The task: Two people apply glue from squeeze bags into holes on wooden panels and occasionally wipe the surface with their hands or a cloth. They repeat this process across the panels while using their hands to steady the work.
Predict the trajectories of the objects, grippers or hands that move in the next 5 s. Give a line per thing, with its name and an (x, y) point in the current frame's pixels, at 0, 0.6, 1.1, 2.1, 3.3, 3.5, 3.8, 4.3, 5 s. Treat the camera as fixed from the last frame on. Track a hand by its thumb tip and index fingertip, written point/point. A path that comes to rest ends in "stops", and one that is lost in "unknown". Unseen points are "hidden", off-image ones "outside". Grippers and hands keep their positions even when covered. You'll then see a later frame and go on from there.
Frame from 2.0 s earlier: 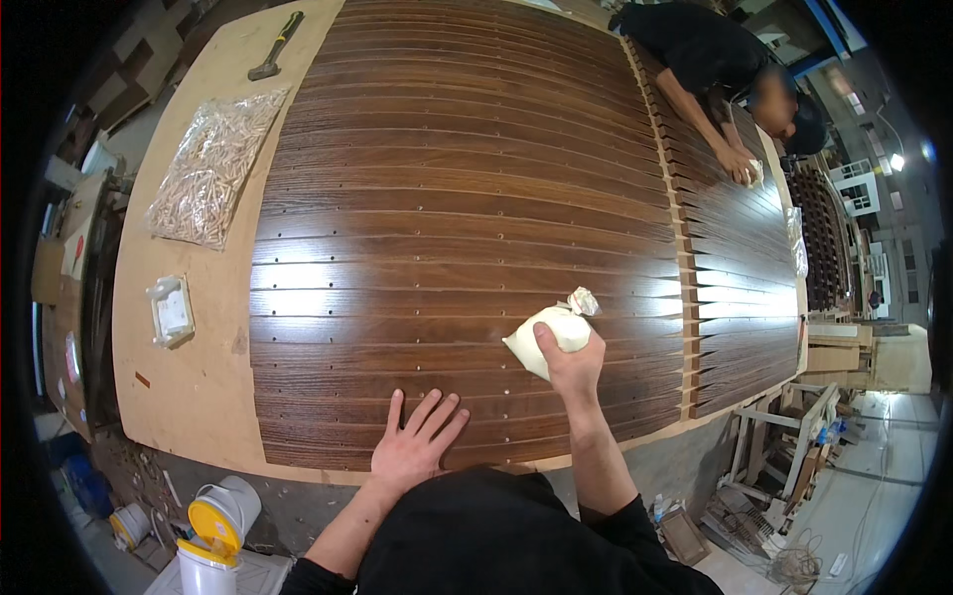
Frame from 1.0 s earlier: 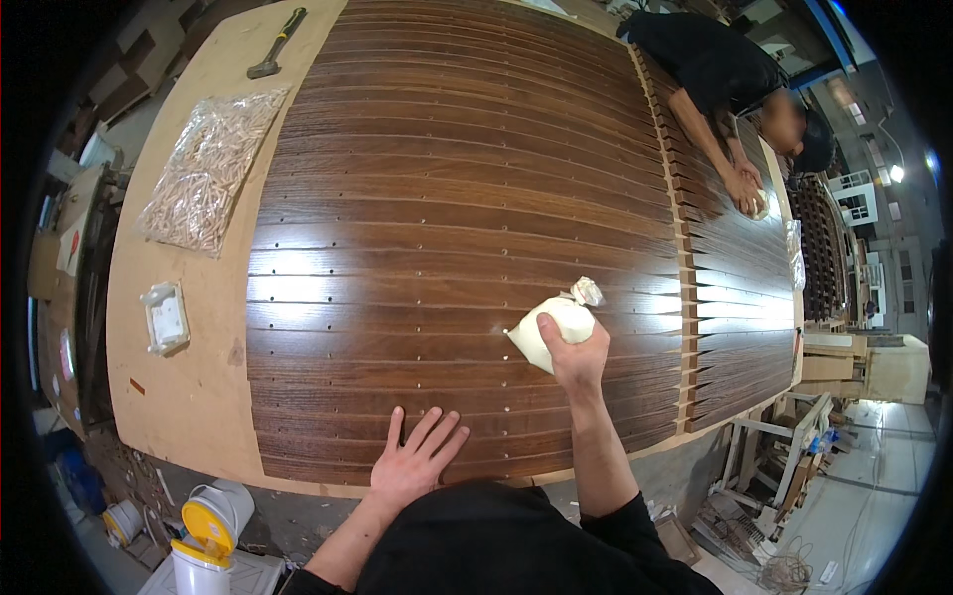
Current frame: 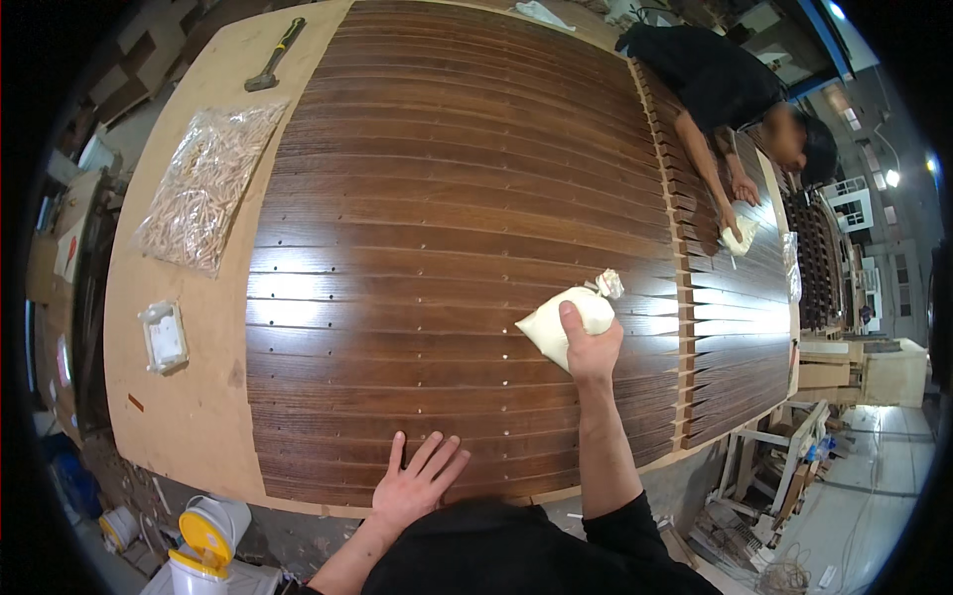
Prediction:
cream-colored glue squeeze bag: (564, 321) (547, 298) (559, 278) (551, 248) (543, 224) (554, 218) (556, 199) (543, 200) (554, 372)
right hand: (561, 305)/(567, 298) (536, 284)/(546, 278) (554, 259)/(560, 254) (545, 227)/(551, 224) (534, 206)/(543, 203) (551, 197)/(556, 196) (554, 176)/(559, 177) (537, 179)/(544, 180) (604, 353)/(560, 330)

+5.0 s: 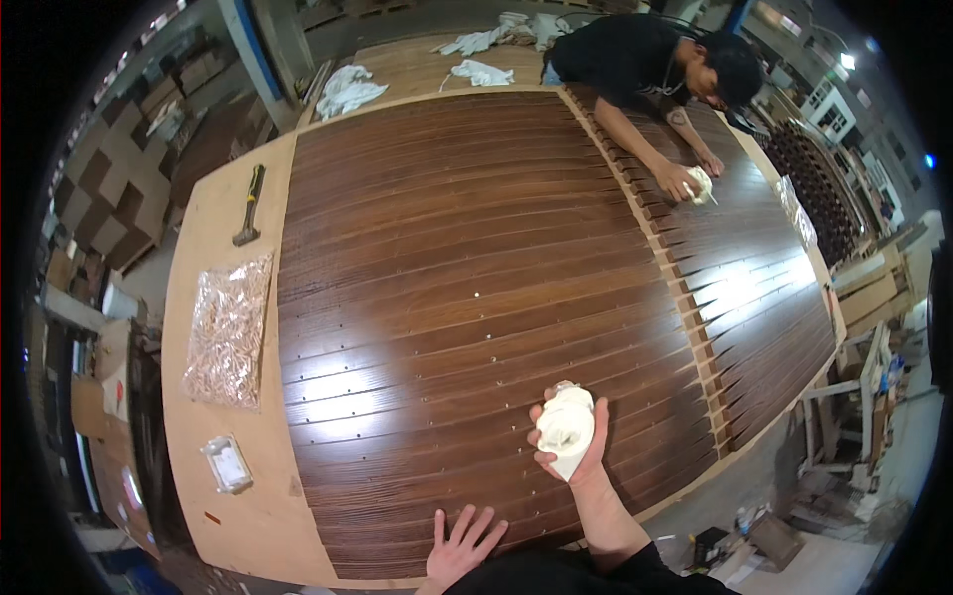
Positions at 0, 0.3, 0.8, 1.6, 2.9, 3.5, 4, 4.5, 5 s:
cream-colored glue squeeze bag: (566, 428) (573, 431) (585, 356) (505, 255) (496, 238) (492, 218) (498, 210) (489, 201) (495, 190)
left hand: (496, 553)/(502, 524) (481, 520)/(480, 501) (429, 304)/(414, 273) (439, 299)/(424, 270) stops
right hand: (611, 396)/(559, 390) (596, 399)/(561, 406) (624, 329)/(588, 315) (491, 241)/(498, 235) (482, 224)/(492, 220) (478, 202)/(487, 199) (485, 192)/(494, 191) (476, 184)/(485, 182) (483, 171)/(492, 170)

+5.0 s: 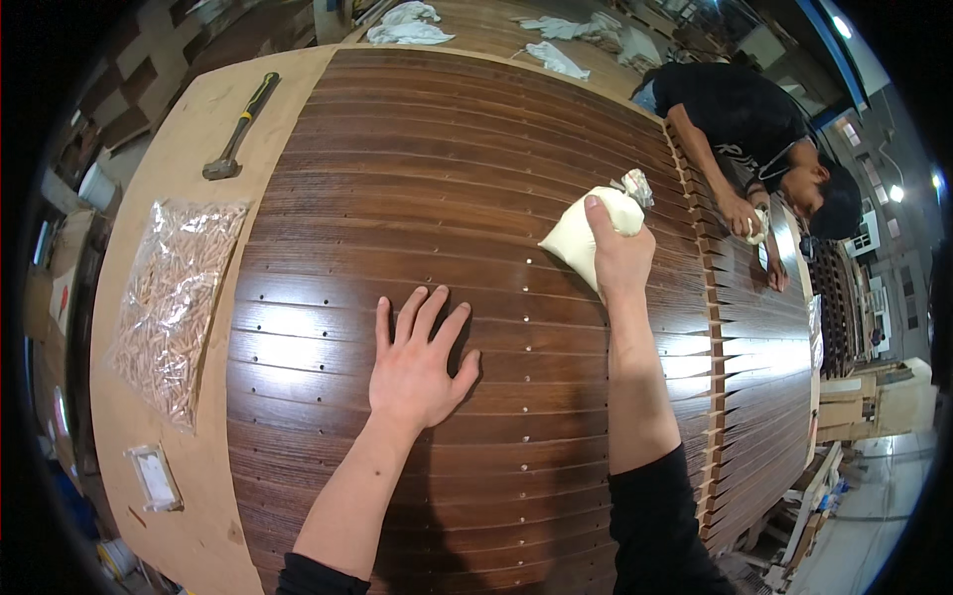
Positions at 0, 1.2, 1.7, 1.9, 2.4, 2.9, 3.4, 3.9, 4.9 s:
cream-colored glue squeeze bag: (590, 231) (617, 300) (615, 292) (608, 228) (578, 194) (572, 191) (588, 174) (571, 172) (567, 155)
left hand: (471, 355)/(462, 307) (463, 341)/(457, 297) (490, 244)/(480, 198) (492, 243)/(483, 200) unknown
right hand: (587, 201)/(592, 201) (665, 285)/(629, 256) (665, 273)/(625, 245) (636, 202)/(615, 198) (573, 162)/(574, 170) (558, 166)/(565, 173) (587, 144)/(586, 150) (562, 144)/(567, 153) (559, 128)/(568, 140)

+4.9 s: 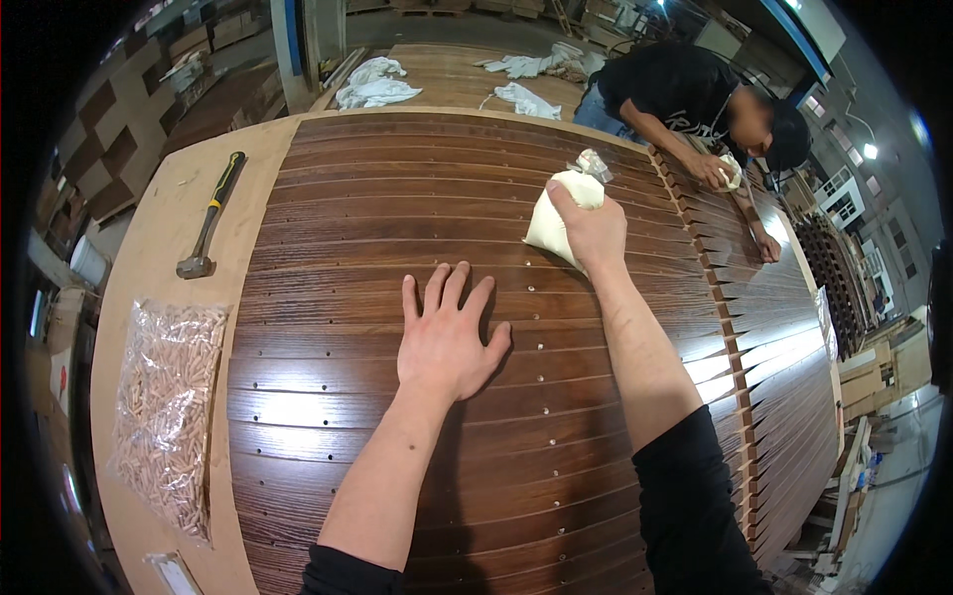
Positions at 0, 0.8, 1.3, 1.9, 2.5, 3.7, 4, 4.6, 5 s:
cream-colored glue squeeze bag: (563, 213) (564, 195) (575, 200) (621, 264) (707, 291) outside outside outside outside
right hand: (552, 185)/(561, 195) (557, 162)/(563, 169) (571, 171)/(580, 179) (668, 251)/(624, 224) (742, 280)/(729, 246) outside outside outside outside

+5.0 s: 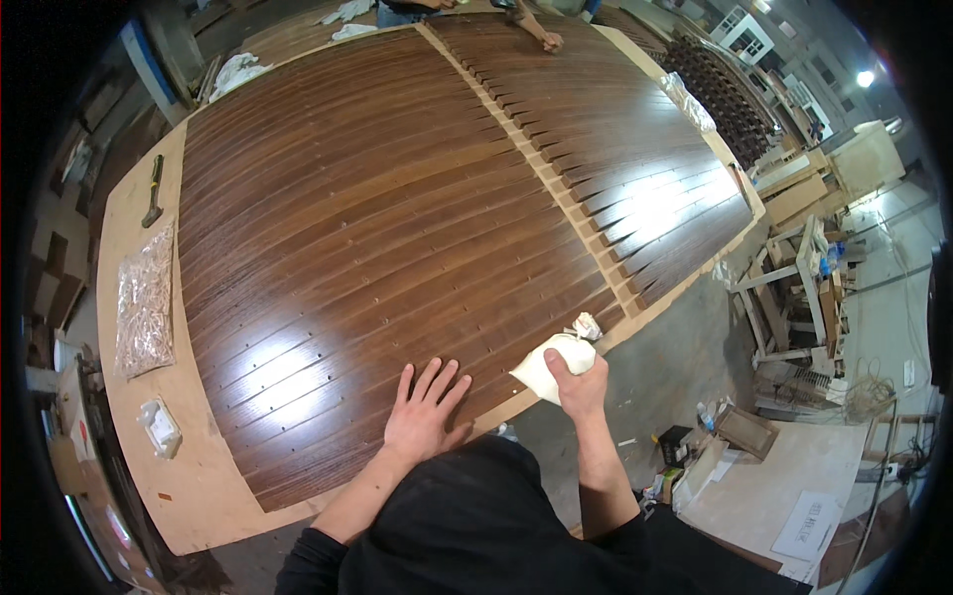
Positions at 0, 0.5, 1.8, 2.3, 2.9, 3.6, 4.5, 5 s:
cream-colored glue squeeze bag: (554, 364) (541, 360) (523, 318) (524, 314) (504, 296) (498, 275) (484, 255) (485, 242)
right hand: (547, 353)/(553, 347) (527, 350)/(537, 343) (512, 306)/(521, 300) (512, 302)/(519, 296) (491, 284)/(500, 278) (484, 262)/(493, 257) (470, 242)/(481, 238) (474, 229)/(482, 224)

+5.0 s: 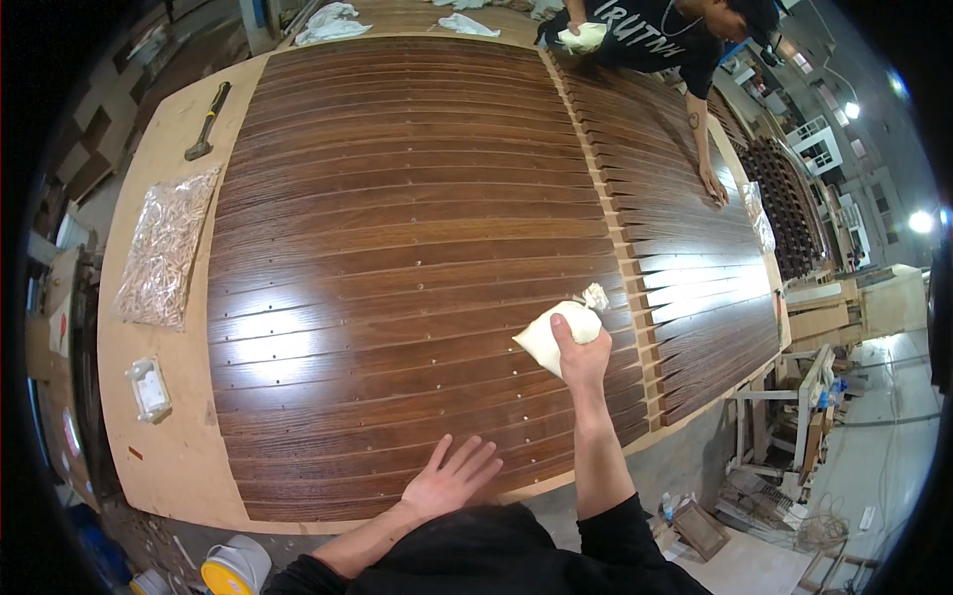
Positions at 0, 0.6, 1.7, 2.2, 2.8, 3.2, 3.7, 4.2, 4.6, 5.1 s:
cream-colored glue squeeze bag: (557, 333) (544, 320) (630, 429) (595, 330) (546, 302) (540, 301) (546, 278) (547, 272) (537, 251) (542, 246)
left hand: (479, 496)/(497, 461) (476, 488)/(498, 461) (448, 376)/(444, 341) (392, 310)/(378, 273) stops
right hand: (552, 317)/(558, 311) (537, 304)/(545, 300) (673, 414)/(646, 382) (618, 316)/(602, 301) (538, 291)/(544, 284) (526, 296)/(538, 284) (535, 266)/(543, 259) (536, 263)/(544, 255) (529, 240)/(535, 232) (535, 233)/(540, 227)

